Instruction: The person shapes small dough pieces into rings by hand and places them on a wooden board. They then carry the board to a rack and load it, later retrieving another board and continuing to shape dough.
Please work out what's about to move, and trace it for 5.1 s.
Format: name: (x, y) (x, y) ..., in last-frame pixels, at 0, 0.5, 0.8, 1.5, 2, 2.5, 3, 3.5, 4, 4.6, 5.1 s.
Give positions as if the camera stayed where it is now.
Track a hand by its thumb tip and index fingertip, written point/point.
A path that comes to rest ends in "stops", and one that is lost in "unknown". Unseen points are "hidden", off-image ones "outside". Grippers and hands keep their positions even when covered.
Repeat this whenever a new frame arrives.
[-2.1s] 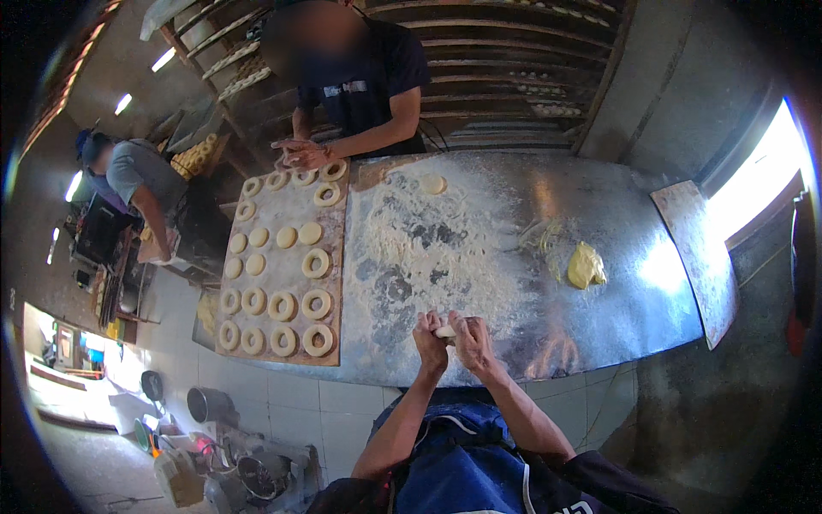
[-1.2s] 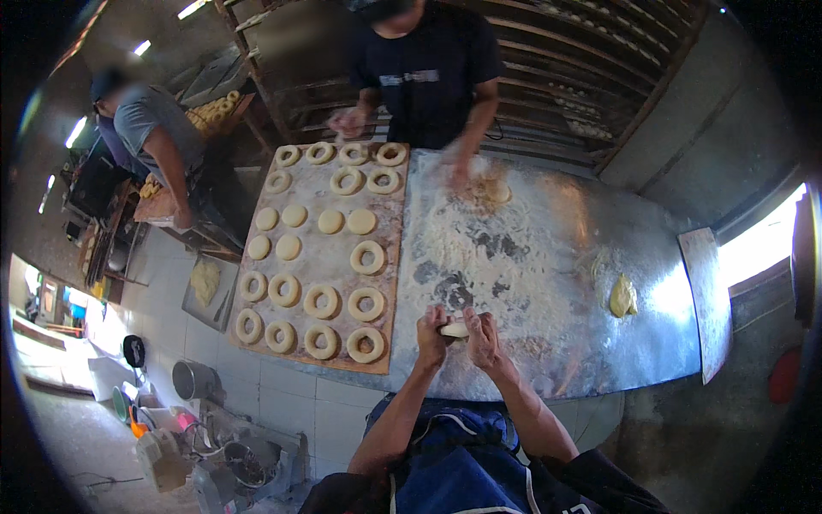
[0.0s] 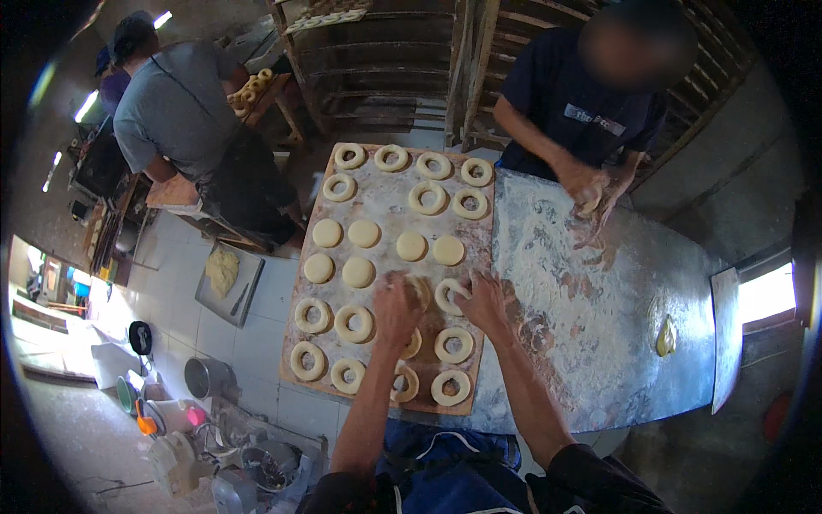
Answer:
pale dough ring: (452, 296) (473, 315) (481, 319) (471, 323) (462, 294) stops
round pale dough piece: (411, 245) (411, 245) (411, 245) (411, 245) (411, 245) (411, 244) (484, 291) (542, 338) (535, 336) stops
round pale dough piece: (447, 251) (447, 251) (447, 251) (447, 251) (447, 251) (446, 249) (532, 309) (579, 337) (611, 372) (616, 372) (580, 371)
left hand: (411, 296)/(407, 273) (462, 311)/(464, 288) (471, 305)/(473, 304) (448, 295)/(457, 313) (448, 274)/(436, 269) (426, 258)/(412, 244) (487, 298)/(479, 279) (561, 341)/(553, 329) (592, 366)/(590, 351) (601, 353)/(592, 355) (555, 343)/(556, 355)
right hand: (460, 296)/(470, 278) (500, 301)/(489, 294) (488, 308)/(486, 323) (485, 306)/(477, 327) (475, 304)/(501, 277) (453, 255)/(459, 236) (525, 317)/(533, 304) (568, 343)/(576, 340) (589, 376)/(599, 347) (609, 346)/(590, 366) (580, 344)/(556, 359)

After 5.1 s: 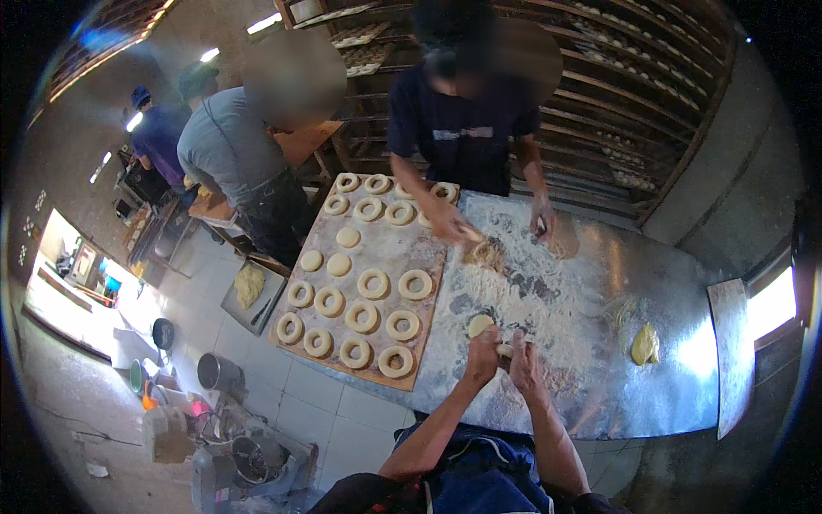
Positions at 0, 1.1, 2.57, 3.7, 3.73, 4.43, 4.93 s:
round pale dough piece: (480, 326) hidden (480, 331) (540, 360) (542, 361) (556, 368) (566, 379)
round pale dough piece: (505, 348) (448, 309) (428, 254) stops
left hand: (492, 329)/(498, 343) (445, 293)/(446, 308) (420, 253)/(411, 242) (540, 362)/(536, 357) (542, 363)/(537, 358) (553, 358)/(548, 356) (555, 357)/(554, 372)
right hand: (519, 331)/(502, 350) (461, 299)/(457, 319) (480, 316)/(499, 296) (547, 368)/(558, 342) (548, 371)/(558, 343) (573, 349)/(552, 375) (581, 362)/(561, 383)

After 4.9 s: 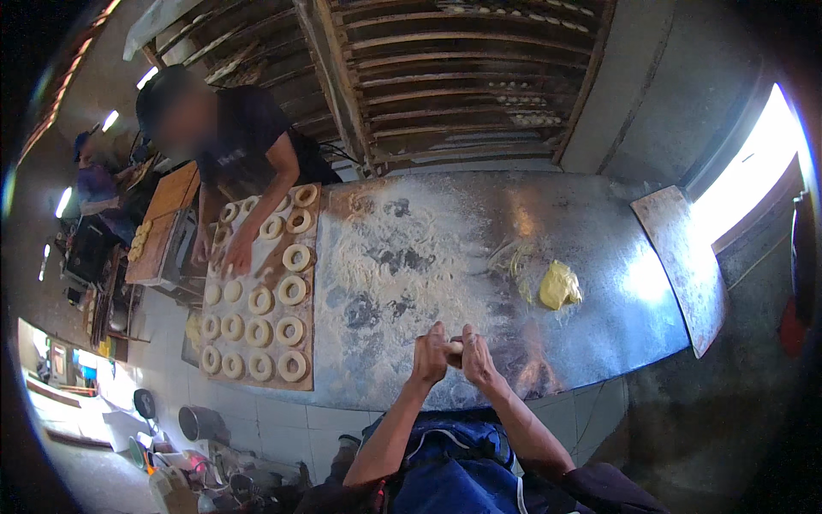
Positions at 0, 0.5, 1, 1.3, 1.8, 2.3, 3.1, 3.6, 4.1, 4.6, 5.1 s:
round pale dough piece: (455, 347) (435, 343) (398, 340) (334, 327) (266, 261) stops
round pale dough piece: (232, 292) (232, 292) (232, 292) (232, 292) (232, 292) (286, 303) (411, 320) (437, 334) (437, 347) (442, 348) (406, 345)
round pale dough piece: (212, 294) (212, 294) (212, 294) (212, 294) (212, 294) (212, 294) (335, 316) (408, 341) (401, 340) stops
left hand: (434, 327)/(442, 342) (417, 322)/(423, 336) (380, 318)/(394, 332) (312, 312)/(324, 321) (256, 257)/(255, 263) (238, 279)/(229, 275) (328, 320)/(328, 308) (421, 344)/(418, 334) (434, 352)/(432, 347) (433, 354)/(432, 338) (387, 334)/(395, 341)
right hand: (463, 327)/(453, 352) (445, 325)/(440, 348) (405, 327)/(404, 333) (341, 321)/(339, 313) (270, 267)/(282, 243) (255, 286)/(257, 271) (399, 324)/(405, 311) (440, 345)/(450, 338) (438, 355)/(453, 335) (454, 335)/(446, 332) (417, 322)/(409, 339)

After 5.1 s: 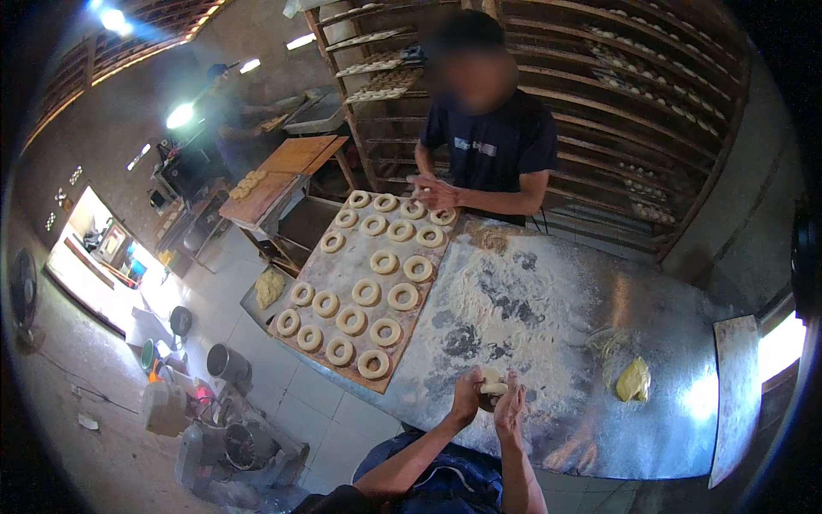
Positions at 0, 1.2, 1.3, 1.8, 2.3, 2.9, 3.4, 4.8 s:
round pale dough piece: (493, 387) (390, 323) (382, 320) (354, 300) (351, 277) (341, 273) stops
round pale dough piece: (488, 377) (488, 377) (488, 377) (488, 377) (488, 377) (491, 383) (490, 387) (457, 383)
left hand: (483, 370)/(485, 379) (373, 302)/(384, 312) (372, 302)/(378, 312) (344, 287)/(351, 297) (342, 275)/(337, 272) (429, 334)/(429, 322) (487, 391)/(488, 385) (450, 360)/(451, 374)
right hand: (514, 370)/(497, 382) (399, 315)/(409, 311) (379, 315)/(390, 310) (347, 295)/(356, 300) (376, 311)/(393, 289) (495, 392)/(507, 386) (488, 396)/(508, 380) (470, 373)/(460, 389)

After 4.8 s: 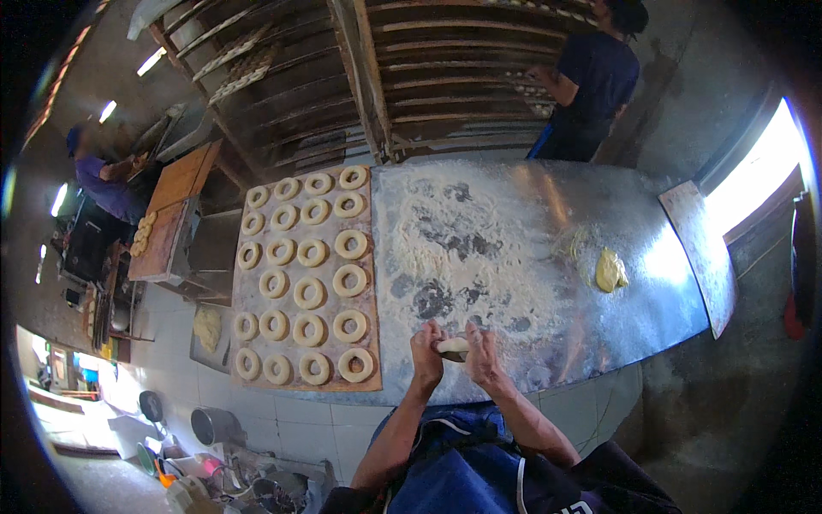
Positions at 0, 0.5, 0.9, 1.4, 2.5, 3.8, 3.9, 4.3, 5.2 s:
wooden board of dough rings: (302, 272) (302, 272) (302, 272) (302, 272) (302, 282) (271, 326) (258, 330) (215, 328) (229, 221)
pale dough ring: (310, 293) (310, 293) (310, 293) (310, 293) (310, 293) (276, 354) (262, 362) (214, 357) (216, 234)
pale dough ring: (349, 280) (349, 280) (349, 280) (349, 280) (349, 280) (319, 340) (303, 349) (239, 346) (239, 226)
round pale dough piece: (312, 252) (312, 252) (312, 252) (312, 252) (312, 252) (273, 310) (257, 317) (208, 318) (224, 202)
round pale dough piece: (349, 244) (349, 244) (349, 244) (349, 244) (349, 244) (315, 300) (296, 308) (233, 310) (245, 195)
round pale dough piece: (274, 283) (274, 283) (274, 283) (274, 283) (274, 283) (237, 343) (224, 350) (187, 347) (199, 224)
round pale dough piece: (452, 346) (374, 337) (300, 325) (231, 285) (242, 295) (208, 347) (198, 355) (168, 350) (182, 226)
left hand: (434, 326)/(440, 339) (353, 320)/(366, 329) (282, 311)/(294, 321) (221, 290)/(231, 295) (232, 349)/(227, 345) (202, 400)/(213, 396) (197, 409)/(204, 404) (170, 409)/(178, 404) (162, 279)/(173, 284)
right hand: (461, 330)/(456, 350) (387, 311)/(395, 329) (294, 319)/(307, 321) (228, 293)/(235, 276) (357, 315)/(361, 309) (351, 422)/(356, 416) (334, 434)/(339, 429) (260, 410)/(263, 406) (222, 283)/(229, 281)

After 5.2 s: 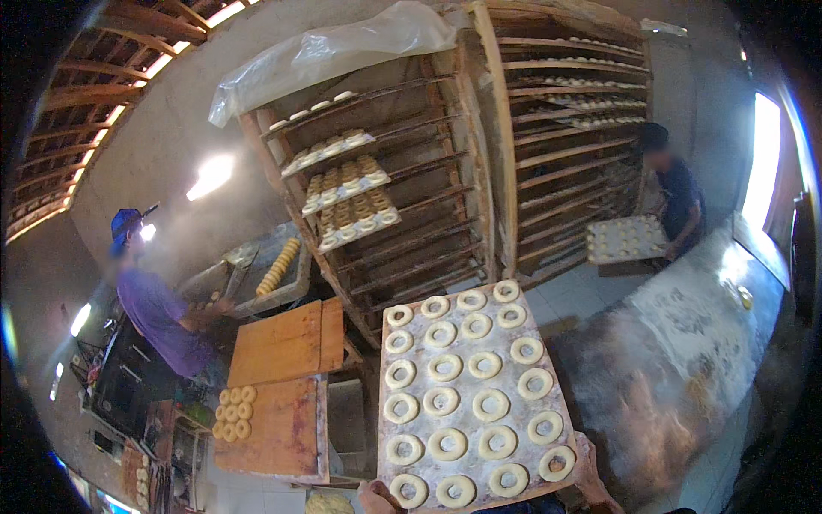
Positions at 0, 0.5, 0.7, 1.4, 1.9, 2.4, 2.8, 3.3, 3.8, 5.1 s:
wooden board of dough rings: (465, 389) (416, 327) (404, 303) (391, 287) (374, 288) (377, 274) stops
pale dough ring: (491, 405) (431, 331) (414, 303) hidden hidden hidden hidden hidden hidden hidden
pale dough ring: (536, 384) (457, 308) (435, 282) hidden hidden hidden hidden hidden hidden hidden
round pale dough piece: (484, 365) (421, 299) (405, 275) hidden hidden hidden hidden hidden hidden hidden
round pale dough piece: (525, 350) (450, 286) (430, 264) hidden hidden hidden hidden hidden hidden hidden
round pale dough piece: (441, 401) (396, 333) (384, 306) hidden hidden hidden hidden hidden hidden hidden
round pale dough piece: (401, 409) (367, 338) (358, 311) hidden hidden hidden hidden hidden hidden hidden
left hand: (369, 483)/(383, 484) (343, 398)/(355, 405) (337, 364)/(348, 368) (339, 275)/(344, 281) (338, 271)/(340, 276) (377, 301)/(379, 306) (415, 262)/(419, 267) (412, 183)/(406, 196) (411, 180)/(397, 184) (436, 234)/(421, 219)
right hand: (580, 440)/(565, 439) (494, 346)/(489, 348) (464, 314)/(464, 317) (431, 271)/(436, 269) (414, 255)/(419, 255) (466, 383)/(471, 389) (473, 414)/(468, 421) (501, 381)/(500, 385) (495, 393)/(494, 398) (468, 385)/(469, 389)

